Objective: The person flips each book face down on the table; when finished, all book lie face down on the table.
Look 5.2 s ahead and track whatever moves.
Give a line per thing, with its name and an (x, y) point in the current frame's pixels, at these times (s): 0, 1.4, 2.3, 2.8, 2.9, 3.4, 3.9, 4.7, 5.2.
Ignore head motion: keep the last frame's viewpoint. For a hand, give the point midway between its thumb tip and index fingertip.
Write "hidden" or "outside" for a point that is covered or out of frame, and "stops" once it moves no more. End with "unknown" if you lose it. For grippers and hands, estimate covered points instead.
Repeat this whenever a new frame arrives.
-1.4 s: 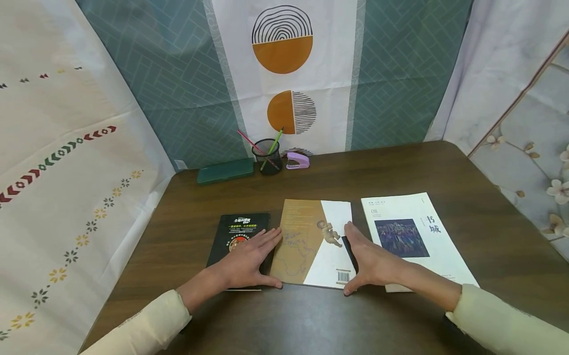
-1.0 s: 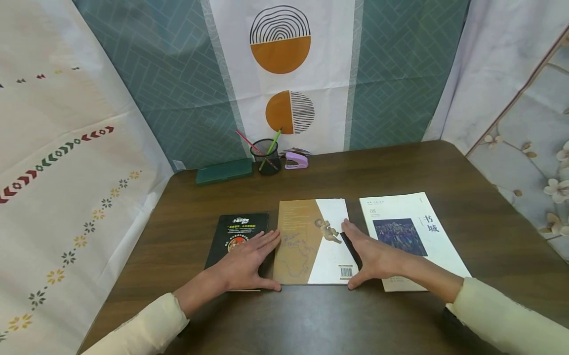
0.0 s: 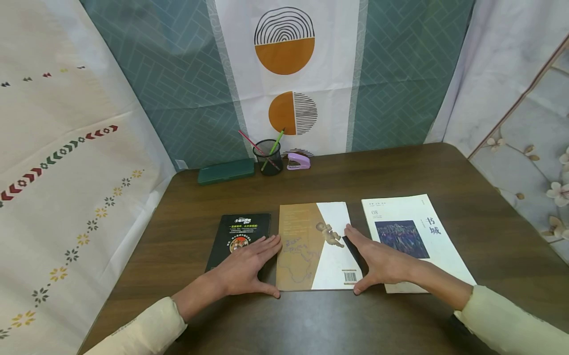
white and pale green magazine: (414, 242) (414, 242) (414, 242) (414, 242) (414, 242) (414, 242) (416, 242) (418, 237) (423, 220)
left hand: (280, 269) (277, 251) (329, 235) (370, 255) (376, 261) (387, 274) (389, 272) (389, 252) (376, 224)
right hand: (343, 258) (351, 237) (384, 209) (410, 198) (414, 198) (421, 198) (422, 198) (422, 207) (424, 208)

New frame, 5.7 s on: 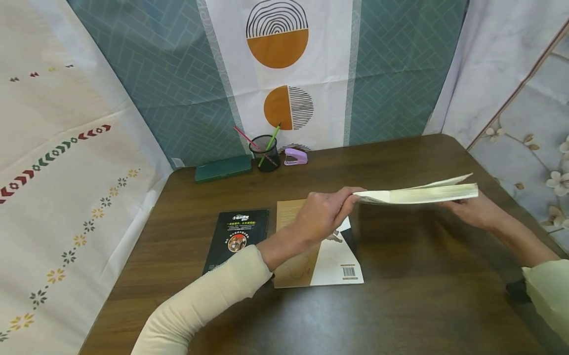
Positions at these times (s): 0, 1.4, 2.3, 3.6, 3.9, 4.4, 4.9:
white and pale green magazine: (418, 194) (389, 171) (380, 172) (384, 186) (388, 187) (394, 191) (396, 198)
left hand: (357, 197) (331, 178) (323, 175) (319, 189) (322, 193) (330, 206) (342, 233)

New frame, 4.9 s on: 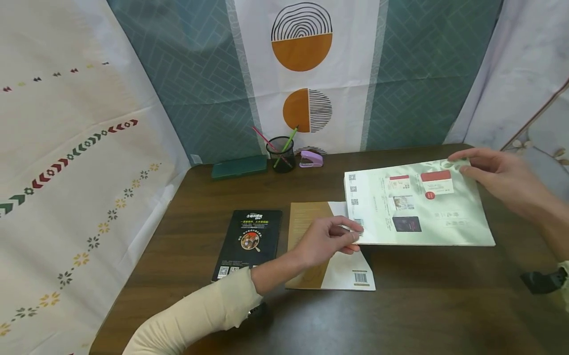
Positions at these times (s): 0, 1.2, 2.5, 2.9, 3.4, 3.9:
white and pale green magazine: (417, 205) (413, 224) (411, 227) (410, 230) stops
left hand: (359, 237) (402, 285) (418, 290) (421, 290) (422, 289) (403, 258)
right hand: (452, 163) (424, 171) (414, 178) (410, 180) (408, 182) (414, 186)

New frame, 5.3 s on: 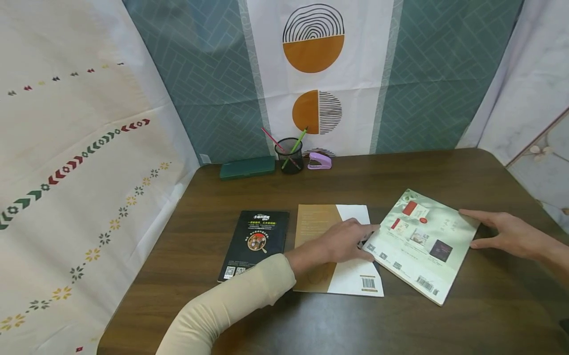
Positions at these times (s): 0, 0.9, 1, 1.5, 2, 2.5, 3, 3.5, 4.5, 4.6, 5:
white and pale green magazine: (422, 242) (423, 245) (423, 245) (424, 246) (426, 248) (428, 249) stops
left hand: (376, 244) (380, 251) (381, 252) (381, 256) (382, 261) (386, 266) (389, 266) (393, 268) stops
right hand: (462, 229) (464, 228) (464, 227) (463, 225) (462, 223) (457, 220) (452, 218) (453, 217) (450, 216) stops

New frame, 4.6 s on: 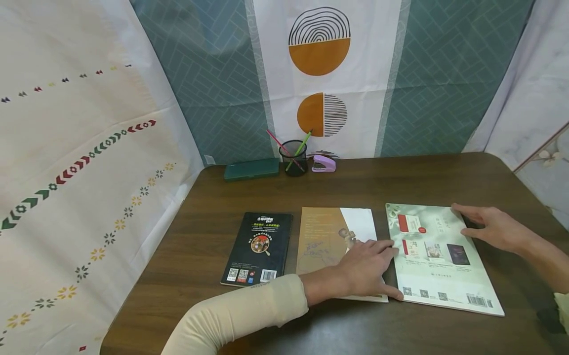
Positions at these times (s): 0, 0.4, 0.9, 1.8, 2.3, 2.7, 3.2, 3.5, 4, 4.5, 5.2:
white and pale green magazine: (437, 256) (438, 257) (438, 257) (437, 257) (437, 257) (437, 257) (437, 257) (437, 257) (437, 257) (430, 259) (425, 256)
left hand: (399, 273) (400, 275) (401, 277) (389, 257) (323, 222) (282, 226) (273, 246) (272, 254) (276, 257) unknown
right hand: (456, 220) (455, 220) (453, 220) (442, 217) (420, 222) (414, 235) (417, 247) (415, 260) (413, 267) (408, 267) (403, 265)

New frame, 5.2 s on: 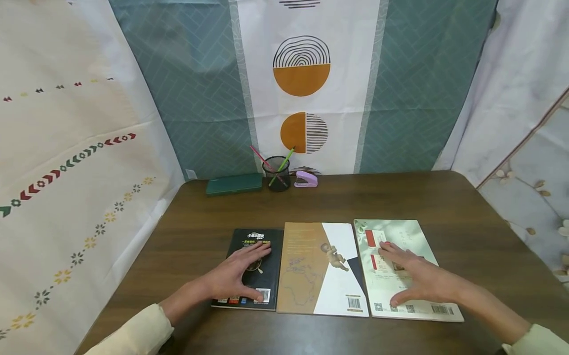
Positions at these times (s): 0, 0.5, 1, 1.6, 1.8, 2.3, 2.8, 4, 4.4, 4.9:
left hand: (266, 274) (267, 274) (266, 275) (267, 275) (268, 275) (268, 275) (271, 277) (280, 282) (269, 265) (266, 264)
right hand: (381, 277) (378, 275) (375, 277) (375, 277) (377, 276) (377, 277) (364, 282) (358, 286) (364, 266) (371, 267)

